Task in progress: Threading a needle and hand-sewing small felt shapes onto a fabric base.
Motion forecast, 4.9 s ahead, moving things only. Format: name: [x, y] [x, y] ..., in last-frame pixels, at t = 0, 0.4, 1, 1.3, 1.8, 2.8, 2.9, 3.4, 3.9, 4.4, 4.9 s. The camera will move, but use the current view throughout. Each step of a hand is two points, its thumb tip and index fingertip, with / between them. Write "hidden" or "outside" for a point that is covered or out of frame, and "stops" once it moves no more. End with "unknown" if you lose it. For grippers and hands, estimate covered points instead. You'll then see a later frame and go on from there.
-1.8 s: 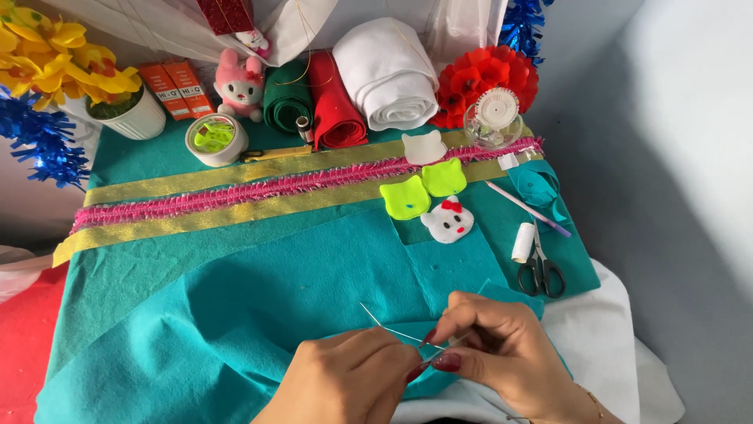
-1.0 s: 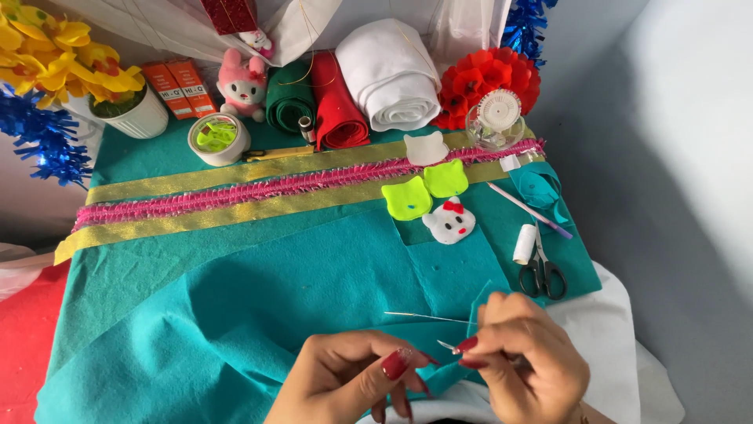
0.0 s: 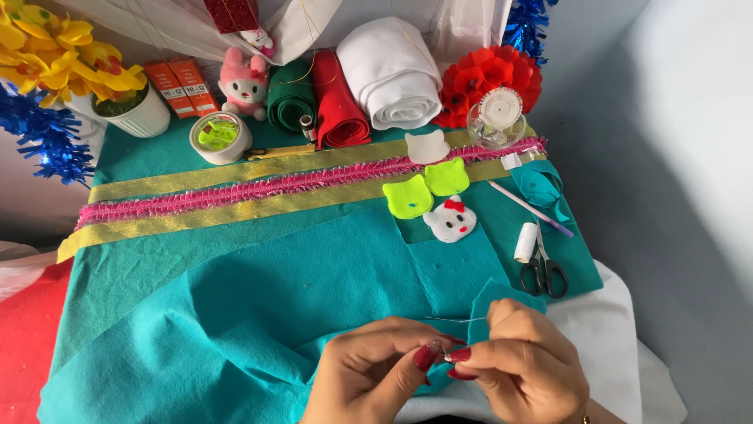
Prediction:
sewing needle with white thread: [444, 353] [442, 346] [462, 334] [460, 347] [459, 344] [456, 328] [456, 328] [454, 332] [459, 327] [453, 328] [452, 335]
left hand: [437, 351]/[455, 348] [442, 355]/[459, 340] [452, 364]/[463, 335] [447, 356]/[463, 341] [437, 354]/[449, 347] [434, 342]/[452, 325] [435, 341]/[454, 326] [429, 345]/[454, 330] [431, 351]/[455, 325] [436, 346]/[453, 329] [434, 347]/[443, 332]
right hand: [468, 368]/[461, 355] [457, 352]/[455, 341] [464, 333]/[471, 319] [480, 334]/[473, 329] [464, 364]/[465, 334] [466, 336]/[464, 317] [467, 336]/[466, 318] [472, 343]/[479, 330] [471, 339]/[481, 337] [474, 344]/[478, 343] [477, 355]/[474, 329]

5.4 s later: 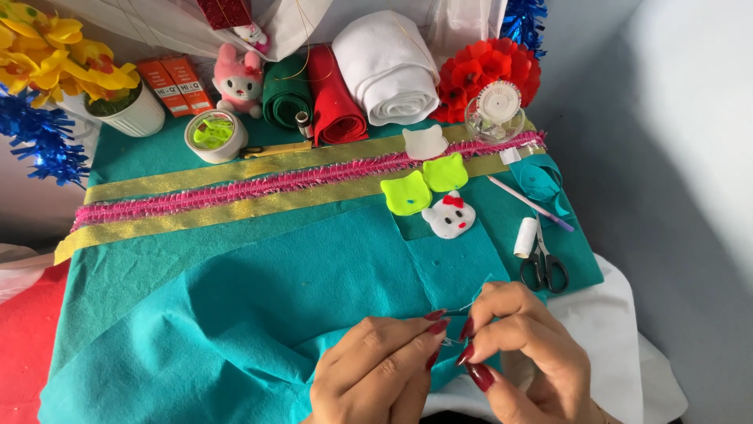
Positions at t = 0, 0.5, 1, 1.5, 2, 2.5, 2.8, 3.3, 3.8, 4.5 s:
sewing needle with white thread: [452, 342] [454, 345] [454, 349] [454, 356] [458, 365] [462, 370] [463, 372] [463, 343] [470, 343] [474, 335]
left hand: [434, 352]/[445, 335] [440, 351]/[446, 342] [434, 352]/[447, 345] [440, 360]/[446, 351] [442, 363]/[458, 361] [447, 371]/[457, 359] [464, 376]/[471, 371] [476, 367]/[468, 351] [463, 360]/[463, 365] [468, 349]/[470, 341]
right hand: [483, 371]/[476, 362] [488, 369]/[481, 357] [481, 366]/[468, 356] [507, 374]/[489, 358] [499, 376]/[478, 386] [499, 375]/[489, 362] [489, 371]/[474, 375] [476, 337]/[473, 338] [485, 333]/[487, 332] [486, 328]/[487, 333]

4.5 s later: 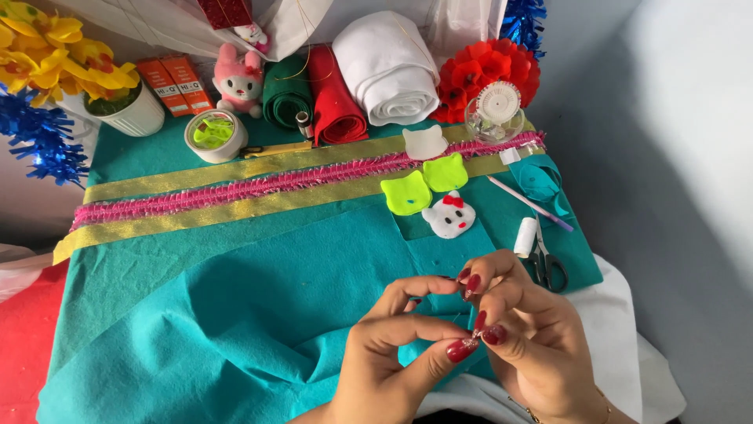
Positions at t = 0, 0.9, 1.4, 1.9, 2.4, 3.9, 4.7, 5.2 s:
sewing needle with white thread: [474, 333] [466, 327] [466, 331] [477, 340] [460, 352] [411, 306] [416, 288] [563, 252]
left hand: [468, 347]/[470, 339] [444, 320]/[470, 333] [455, 324]/[467, 315] [461, 336]/[470, 331] [460, 331]/[453, 328] [384, 274]/[406, 306] [262, 233]/[284, 255] [337, 239]/[344, 252]
right hand: [486, 326]/[487, 331] [486, 322]/[483, 325] [490, 339]/[479, 343] [499, 339]/[498, 350] [485, 352]/[470, 373] [467, 336]/[400, 307] [539, 297]/[527, 284] [726, 252]/[720, 263]

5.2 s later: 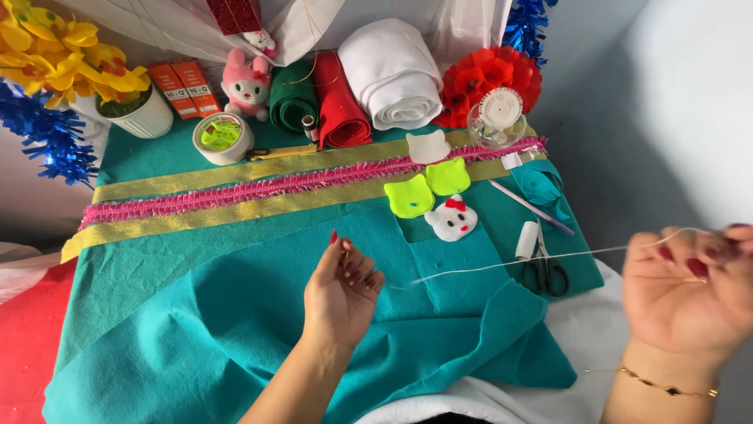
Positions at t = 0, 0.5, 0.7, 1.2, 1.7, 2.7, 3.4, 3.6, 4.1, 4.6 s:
sewing needle with white thread: [565, 254] [513, 200] [491, 178] [453, 198] [495, 169] [493, 149] [478, 156] [481, 170] [485, 161] [471, 164]
neon green felt cat shape: [409, 197] [411, 185] [411, 175] [406, 157] [409, 150] [425, 140] [422, 144] [422, 144] [424, 146] [419, 137]
left hand: [341, 239]/[348, 251] [397, 176]/[373, 185] [410, 184]/[388, 183] [414, 185]/[401, 175] [416, 181]/[410, 177] [423, 186]/[420, 170] [428, 192]/[408, 184] [429, 190]/[408, 183] [429, 194]/[404, 189] [418, 186]/[401, 177]
right hand: [726, 255]/[719, 266] [717, 167]/[685, 199] [511, 123]/[489, 161] [424, 196]/[451, 191] [480, 183]/[506, 175] [484, 159]/[510, 155] [455, 170]/[488, 159] [452, 179]/[482, 173] [457, 171]/[487, 162] [476, 153]/[472, 178]

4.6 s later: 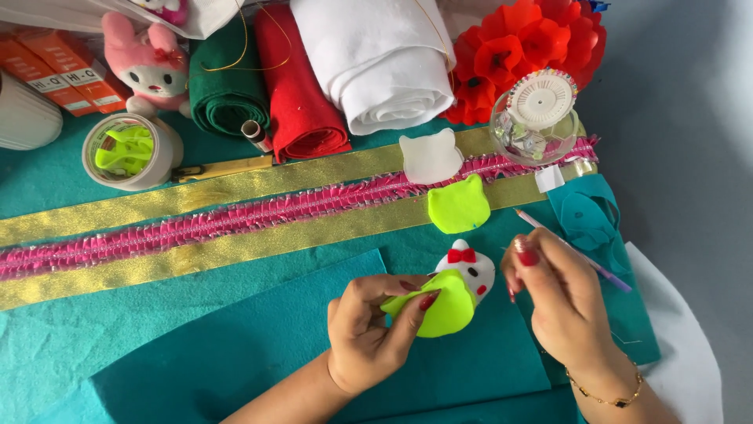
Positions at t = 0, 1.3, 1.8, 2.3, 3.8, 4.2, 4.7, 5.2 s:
sewing needle with white thread: [513, 265] [448, 320] [436, 330] [434, 330] [492, 325] [482, 340] [489, 342] [464, 319]
neon green felt cat shape: [438, 304] [414, 295] [413, 300] [419, 294] [448, 319] [449, 329] [452, 335] [441, 313]
left hand: [428, 303]/[402, 291] [417, 274]/[414, 267] [420, 278]/[417, 271] [426, 286]/[443, 277] [406, 307]/[415, 299] [438, 324]/[442, 311] [437, 325]/[441, 307] [437, 324]/[435, 306]
right hand: [523, 253]/[513, 285] [453, 330]/[448, 323] [440, 335]/[441, 333] [442, 333]/[439, 324] [487, 325]/[492, 310] [478, 335]/[480, 321] [482, 338]/[490, 327] [464, 335]/[468, 315]

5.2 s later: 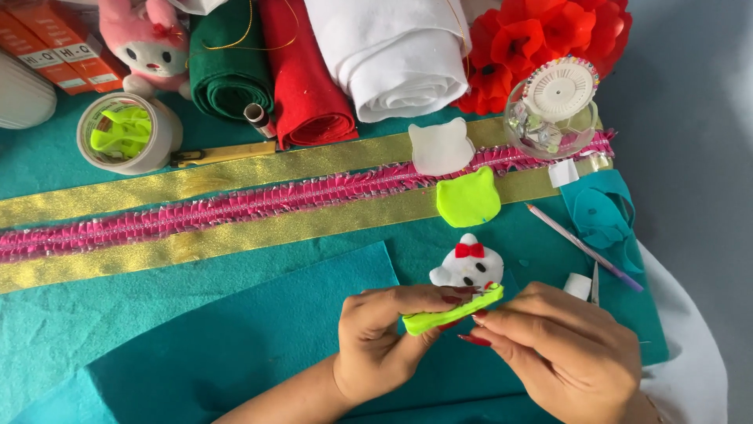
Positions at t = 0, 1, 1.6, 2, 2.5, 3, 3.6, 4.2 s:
sewing needle with white thread: [476, 318] [487, 289] [496, 253] [475, 283] [465, 281] [494, 283] [468, 324] [494, 325]
neon green felt cat shape: [453, 311] [444, 307] [441, 303] [440, 300] [445, 307] [439, 273] [453, 286] [378, 257]
black-handled scissors: [595, 286] [595, 286] [595, 286] [595, 286] [595, 286] [595, 286] [595, 286] [595, 334]
left hand: [448, 322]/[447, 303] [441, 301]/[440, 285] [435, 290]/[431, 279] [439, 294]/[441, 277] [442, 301]/[450, 286] [423, 272]/[430, 255] [443, 290]/[412, 213] [351, 279]/[351, 239]
right hand: [476, 334]/[481, 314] [500, 301]/[503, 290] [523, 269]/[492, 258] [471, 303]/[471, 285] [484, 293]/[478, 280] [506, 309]/[480, 290] [476, 303]/[504, 316] [570, 351]/[596, 335]

